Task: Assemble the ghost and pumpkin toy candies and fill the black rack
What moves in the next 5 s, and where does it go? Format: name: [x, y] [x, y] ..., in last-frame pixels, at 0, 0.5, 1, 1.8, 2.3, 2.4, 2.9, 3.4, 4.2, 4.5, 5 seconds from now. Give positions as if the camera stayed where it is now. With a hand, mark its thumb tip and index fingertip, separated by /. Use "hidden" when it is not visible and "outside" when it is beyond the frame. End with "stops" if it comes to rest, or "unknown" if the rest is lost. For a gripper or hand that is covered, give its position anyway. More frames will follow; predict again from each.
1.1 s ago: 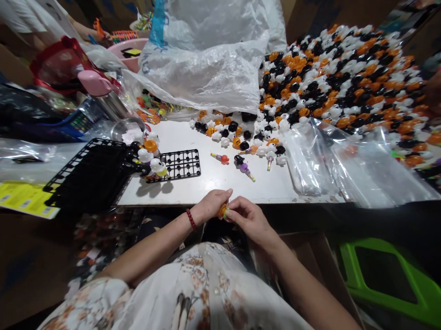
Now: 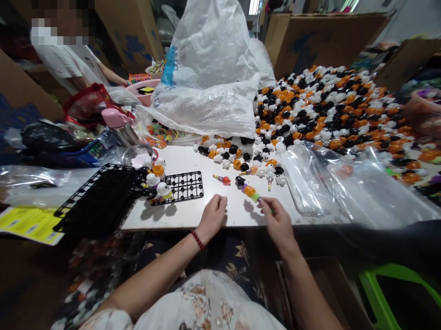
orange pumpkin head: [249, 191] [266, 178] stops
green-bodied candy stick: [257, 198] [268, 190] stops
red-bodied candy stick: [224, 180] [231, 180] [238, 195] [230, 205] [236, 213] [235, 214] [248, 203] [252, 189] [252, 186] stops
white ghost head: hidden hidden [225, 155] [221, 201] [226, 209] [226, 209] [239, 200] [250, 180] [252, 177] stops
orange pumpkin head: hidden hidden hidden hidden hidden hidden hidden [236, 163] [210, 189] [215, 194] [221, 200]
orange-bodied candy stick: [253, 171] [253, 171] [253, 171] [253, 171] [253, 171] [253, 171] [253, 171] [253, 171] [235, 173] [225, 196] [228, 202]
left hand: [224, 197]/[227, 204] [230, 187]/[233, 188] [234, 158]/[231, 156] [216, 187]/[224, 196] [226, 195]/[224, 207] [223, 194]/[225, 206] [229, 191]/[232, 201] [237, 169]/[237, 163] [209, 184]/[210, 187] [214, 185]/[214, 191] [223, 193]/[222, 200]
right hand: [260, 202]/[257, 201] [239, 196]/[242, 185] [235, 200]/[235, 187] [231, 207]/[229, 200] [234, 214]/[235, 210] [235, 214]/[236, 214] [249, 203]/[248, 204] [256, 184]/[251, 178] [239, 178]/[237, 173] [231, 200]/[227, 195] [230, 203]/[230, 204]

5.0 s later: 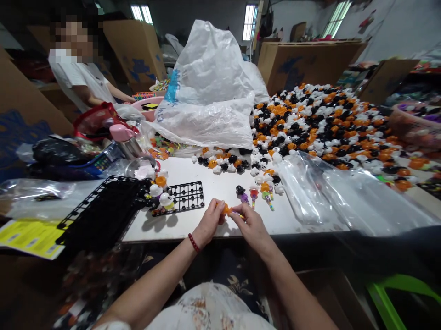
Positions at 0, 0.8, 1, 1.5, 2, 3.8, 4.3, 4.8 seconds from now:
orange pumpkin head: [223, 209] [262, 186] [253, 209] stops
orange-bodied candy stick: [229, 212] [268, 191] [264, 210] stops
white ghost head: hidden [217, 169] [218, 168] [220, 183] [223, 200] hidden hidden [202, 220]
green-bodied candy stick: hidden hidden hidden hidden hidden hidden [168, 154] [185, 167]
left hand: [225, 202]/[224, 209] [223, 182]/[223, 176] [224, 176]/[224, 167] unknown
right hand: [232, 212]/[231, 214] [274, 191]/[271, 194] [272, 185]/[270, 187] [259, 192]/[262, 187] [259, 196]/[262, 190] [151, 145]/[154, 142] [166, 161]/[167, 156] unknown

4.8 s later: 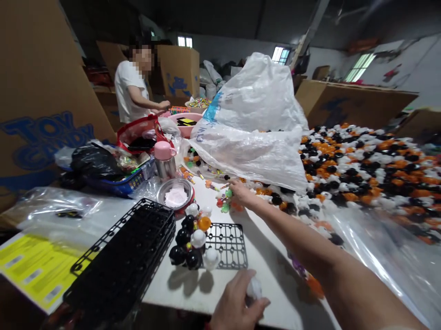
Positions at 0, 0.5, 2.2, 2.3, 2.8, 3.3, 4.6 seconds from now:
white ghost head: [254, 289] [245, 269] [262, 225] stops
green-bodied candy stick: [224, 197] [268, 239] [274, 262] [273, 235] stops
orange-bodied candy stick: hidden hidden hidden hidden [254, 215] [289, 263] [337, 310]
left hand: [265, 306]/[257, 275] [255, 275]/[251, 263] [247, 209]/[247, 202] [245, 204]/[245, 199] [259, 214]/[257, 221] [293, 248]/[286, 262] [319, 272]/[311, 277]

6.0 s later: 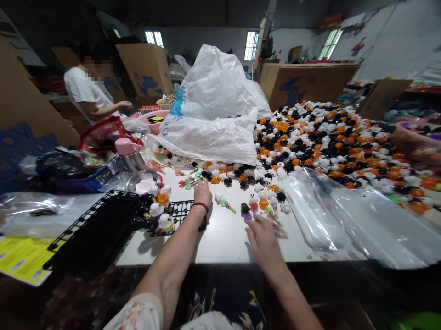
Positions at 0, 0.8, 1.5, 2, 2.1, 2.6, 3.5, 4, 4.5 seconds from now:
orange-bodied candy stick: [198, 182] [249, 221] [251, 235] [235, 244] [235, 246] [236, 251] hidden hidden hidden
white ghost head: hidden hidden [242, 228] [224, 237] [225, 239] [228, 243] hidden hidden hidden
orange pumpkin head: hidden hidden hidden hidden hidden hidden [220, 179] [200, 210] [200, 214]
green-bodied candy stick: [188, 186] [188, 186] [188, 186] [188, 186] [188, 186] [188, 186] [188, 186] [188, 186] [197, 197]
left hand: [206, 192]/[209, 183] [247, 218]/[246, 220] [241, 227]/[242, 220] [218, 220]/[226, 231] [219, 222]/[227, 231] [224, 227]/[228, 240] [215, 227]/[217, 234] [199, 220]/[196, 214] unknown
right hand: [251, 228]/[247, 221] [256, 231]/[252, 211] [248, 231]/[246, 221] [240, 251]/[233, 242] [239, 254]/[233, 242] [236, 255]/[235, 257] [218, 189]/[217, 184] [202, 212]/[196, 206] [187, 192]/[184, 186]

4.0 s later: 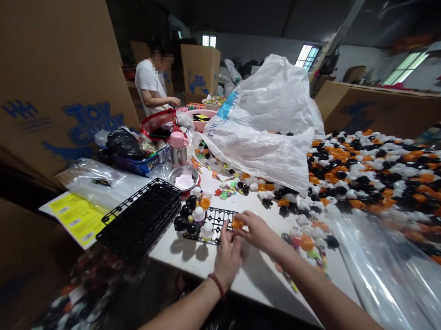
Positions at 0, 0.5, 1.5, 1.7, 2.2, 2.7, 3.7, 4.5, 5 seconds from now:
orange pumpkin head: [237, 224] [238, 229] [240, 240] [241, 241] [241, 241] [243, 241] hidden hidden [279, 240]
red-bodied candy stick: [218, 192] [218, 192] [246, 250] [248, 248] [244, 246] [246, 246] hidden hidden hidden
green-bodied candy stick: [224, 195] [234, 210] [268, 261] [269, 257] [256, 252] [260, 252] [233, 190] [258, 200] [269, 251]
black toy head: hidden hidden hidden hidden hidden hidden hidden [247, 203] [244, 248]
green-bodied candy stick: hidden hidden [238, 188] [238, 188] [238, 188] [238, 188] hidden [253, 196] [269, 246]
right hand: [239, 226]/[232, 217] [222, 197]/[219, 190] [257, 259]/[257, 262] [255, 254]/[254, 253] [246, 246]/[244, 248] [250, 247]/[247, 250] [241, 194]/[238, 191] [245, 203]/[245, 203] [257, 249]/[254, 247]

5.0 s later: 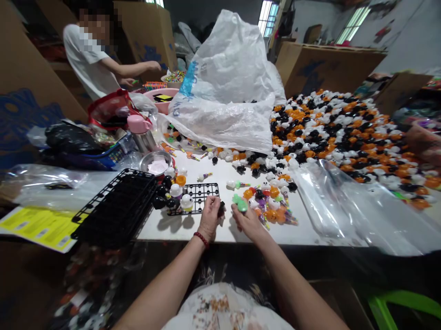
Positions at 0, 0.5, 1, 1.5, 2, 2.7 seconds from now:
green-bodied candy stick: [242, 205] [246, 217] [239, 221] [247, 194] [202, 174] [223, 199]
black toy head: [221, 209] [225, 211] [229, 217] [233, 193] [235, 192] [238, 190]
green-bodied candy stick: [236, 199] [233, 213] [232, 217] [240, 191] hidden hidden
left hand: [219, 198]/[220, 201] [223, 199]/[227, 208] [230, 204]/[226, 214] unknown
right hand: [231, 206]/[230, 206] [238, 215]/[232, 212] [238, 221]/[231, 222] [248, 192]/[244, 186] [212, 174]/[208, 172] [223, 197]/[219, 196]

